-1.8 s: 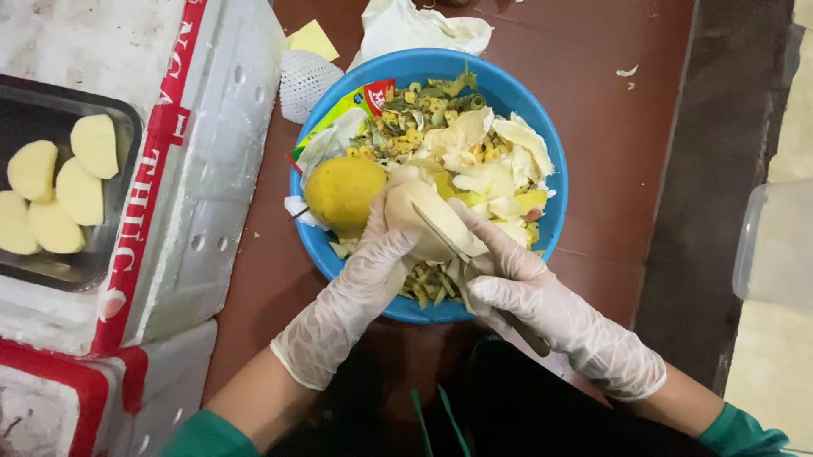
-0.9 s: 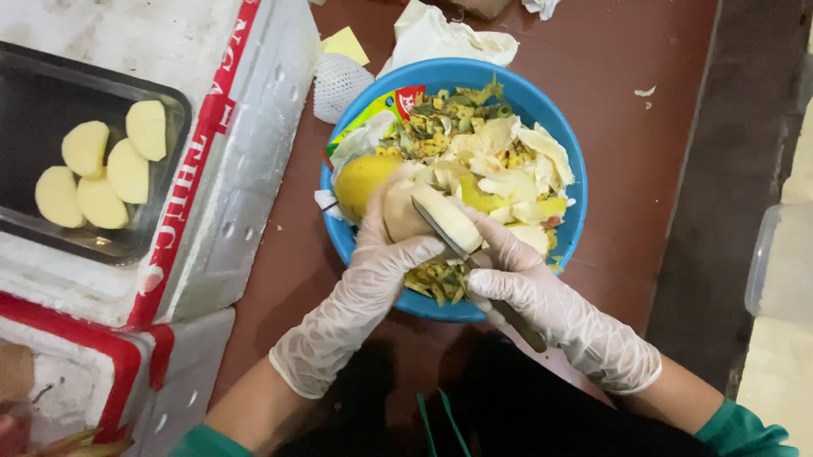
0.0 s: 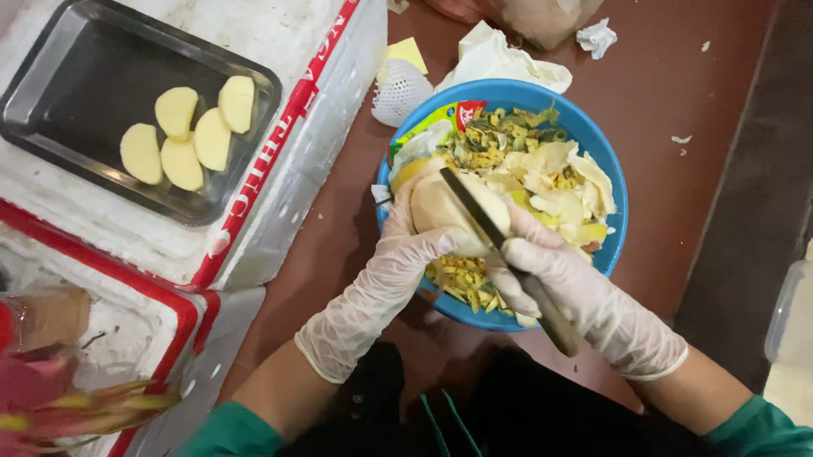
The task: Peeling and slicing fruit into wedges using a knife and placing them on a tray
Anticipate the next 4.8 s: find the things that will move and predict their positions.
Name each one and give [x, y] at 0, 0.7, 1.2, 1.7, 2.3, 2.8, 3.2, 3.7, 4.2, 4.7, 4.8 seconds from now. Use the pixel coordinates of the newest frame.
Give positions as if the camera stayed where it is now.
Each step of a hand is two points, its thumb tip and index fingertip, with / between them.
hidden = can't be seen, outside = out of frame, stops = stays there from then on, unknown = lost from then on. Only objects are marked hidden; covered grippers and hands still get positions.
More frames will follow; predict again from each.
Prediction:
knife with wooden handle: [508, 256] [393, 166] [229, 152] [496, 259] [502, 241] [492, 239] [479, 219] [479, 217] [498, 209] [371, 164] [294, 145]
large peeled fruit chunk: [451, 209] [411, 233] [403, 256] [429, 191] [453, 189] [441, 181] [430, 171] [424, 174] [395, 193] [355, 214] [355, 213]
pale peeled fruit wedge: hidden [346, 107] [214, 130] stops
pale peeled fruit wedge: hidden hidden hidden hidden hidden hidden hidden hidden [450, 166] [319, 120] [243, 102]
left hand: [473, 233]/[437, 157] [384, 209]/[408, 201] [383, 209]/[410, 197] [389, 174]/[416, 165] [441, 198]/[446, 156] [459, 204]/[416, 139] [460, 189]/[414, 135] [441, 179]/[411, 137] [388, 199]/[397, 165] [318, 196]/[356, 171] [327, 195]/[363, 189]
right hand: [504, 250]/[483, 193] [372, 122]/[387, 193] [170, 106]/[189, 107] [462, 235]/[451, 172] [489, 239]/[477, 176] [476, 237]/[467, 176] [466, 211]/[458, 164] [473, 198]/[445, 167] [515, 175]/[512, 237] [341, 127]/[327, 147] [249, 105]/[241, 123]

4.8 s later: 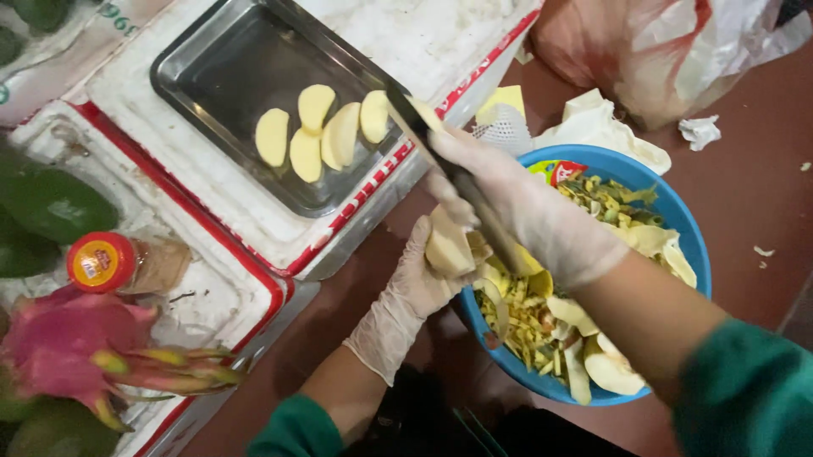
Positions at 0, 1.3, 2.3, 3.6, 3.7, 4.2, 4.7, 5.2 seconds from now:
knife with wooden handle: [455, 175] [580, 344] [566, 346] [592, 334] [602, 324] [617, 329] [627, 299] [626, 287]
large peeled fruit chunk: [448, 241] [541, 278] [524, 286] [555, 293] [557, 293] [556, 253] [583, 218] [585, 213]
pale peeled fruit wedge: [417, 123] [313, 72] stops
left hand: [431, 218]/[459, 220] [513, 239]/[565, 236] [512, 240]/[535, 255] [544, 264]/[543, 234] [529, 249]/[553, 243] [542, 214]/[573, 211] [579, 179]/[608, 190] [576, 181]/[585, 170]
right hand: [434, 131]/[409, 141] [582, 366]/[565, 287] [552, 339]/[541, 292] [587, 294]/[568, 315] [588, 299]/[574, 292] [592, 344]/[592, 279] [607, 300]/[607, 229] [603, 280]/[605, 222]

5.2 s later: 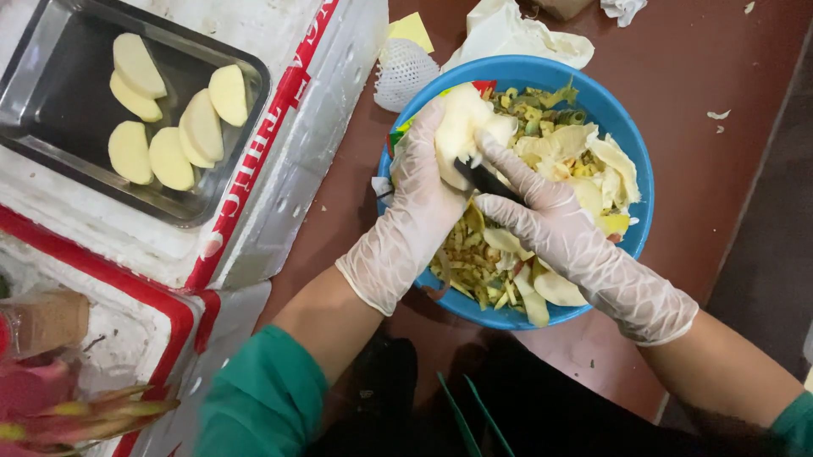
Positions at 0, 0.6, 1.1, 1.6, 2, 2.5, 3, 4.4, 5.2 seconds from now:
knife with wooden handle: [514, 203] [512, 236] [520, 251] [520, 260] [516, 254] [561, 241] [537, 243] [616, 212] [490, 215]
large peeled fruit chunk: [467, 135] [459, 149] [461, 177] [465, 182] [472, 173] [469, 166] [473, 172] [477, 171] [459, 159]
left hand: [439, 103]/[459, 86] [420, 117]/[432, 107] [433, 143]/[457, 139] [444, 158]/[446, 135] [452, 151]/[456, 125] [421, 130]/[460, 127] [447, 141]/[477, 125] [436, 149]/[480, 144] [432, 138]/[441, 119]
right hand: [485, 203]/[484, 139] [484, 198]/[480, 160] [499, 229]/[499, 177] [479, 225]/[483, 176] [495, 216]/[491, 178] [545, 198]/[544, 153] [499, 213]/[502, 164] [670, 160]/[582, 211] [479, 209]/[470, 148]

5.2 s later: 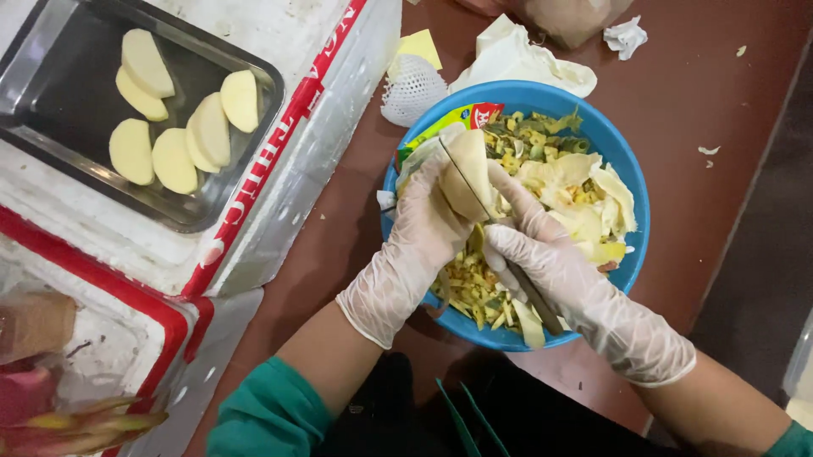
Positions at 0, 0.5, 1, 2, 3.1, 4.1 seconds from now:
knife with wooden handle: [499, 235] [497, 218] [493, 224] [479, 213] [460, 204] [469, 235]
large peeled fruit chunk: [466, 175] [454, 160] [452, 168] [424, 169] [409, 192] [415, 186]
pale peeled fruit wedge: hidden hidden hidden [454, 155] [233, 100] [233, 100]
left hand: [442, 154]/[451, 134] [438, 164]/[424, 141] [440, 175]/[426, 146] [417, 181]/[408, 141] [374, 181]/[401, 173] [428, 197]/[439, 158]
right hand: [491, 230]/[481, 167] [485, 213]/[486, 142] [486, 221]/[481, 154] [472, 202]/[459, 151] [439, 193]/[425, 145] [457, 223]/[448, 178]

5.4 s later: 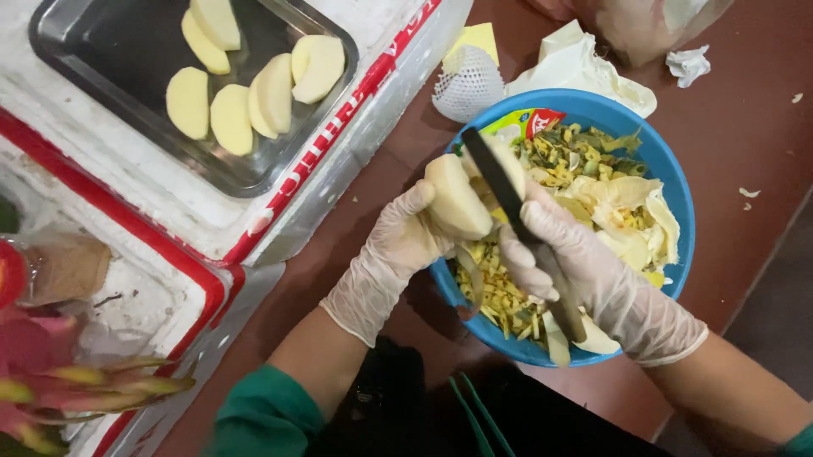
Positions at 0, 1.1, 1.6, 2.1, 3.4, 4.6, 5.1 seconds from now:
knife with wooden handle: [523, 228] [300, 120] [515, 225] [527, 248] [528, 241] [495, 250] [502, 250]
large peeled fruit chunk: [455, 197] [435, 223] [460, 188] [481, 193] [474, 200] [459, 194] [467, 193]
pale peeled fruit wedge: [504, 168] [245, 52] [286, 62] stops
pale peeled fruit wedge: hidden hidden hidden hidden [509, 176] [232, 64] [232, 64]
left hand: [433, 179]/[471, 165] [415, 178]/[437, 187] [417, 159]/[463, 161] [460, 163]/[476, 168] [464, 174]/[475, 168] [423, 165]/[456, 160] [437, 172]/[472, 160]
right hand: [521, 208]/[495, 163] [252, 85]/[231, 25] [495, 200]/[484, 145] [514, 237]/[501, 186] [525, 213]/[508, 185] [483, 230]/[467, 192] [488, 236]/[479, 189]

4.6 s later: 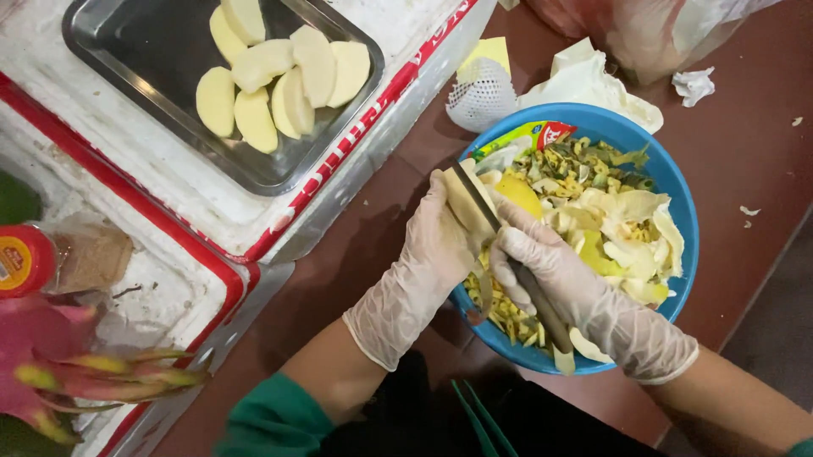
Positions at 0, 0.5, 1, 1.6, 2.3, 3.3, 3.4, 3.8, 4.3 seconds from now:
knife with wooden handle: [509, 254] [515, 253] [505, 256] [508, 261] [594, 228] [755, 321] [771, 347] [759, 393] [729, 393]
large peeled fruit chunk: [467, 199] [479, 199] [475, 191] [478, 206] [467, 214] [249, 66] stops
pale peeled fruit wedge: hidden hidden hidden [491, 201] [491, 187] [263, 76] stops
left hand: [438, 169]/[469, 166] [453, 176]/[487, 166] [499, 189]/[483, 176] [483, 178]/[475, 173] [458, 175]/[477, 161] [522, 224]/[530, 169] [560, 255]/[531, 258] [591, 317]/[616, 282] [596, 331]/[592, 297]
right hand: [499, 233]/[482, 197] [503, 240]/[493, 194] [494, 236]/[496, 195] [494, 235]/[493, 198] [610, 214]/[570, 180] [764, 321]/[793, 272] [777, 341]/[809, 294] [764, 384]/[766, 369] [740, 385]/[732, 350]

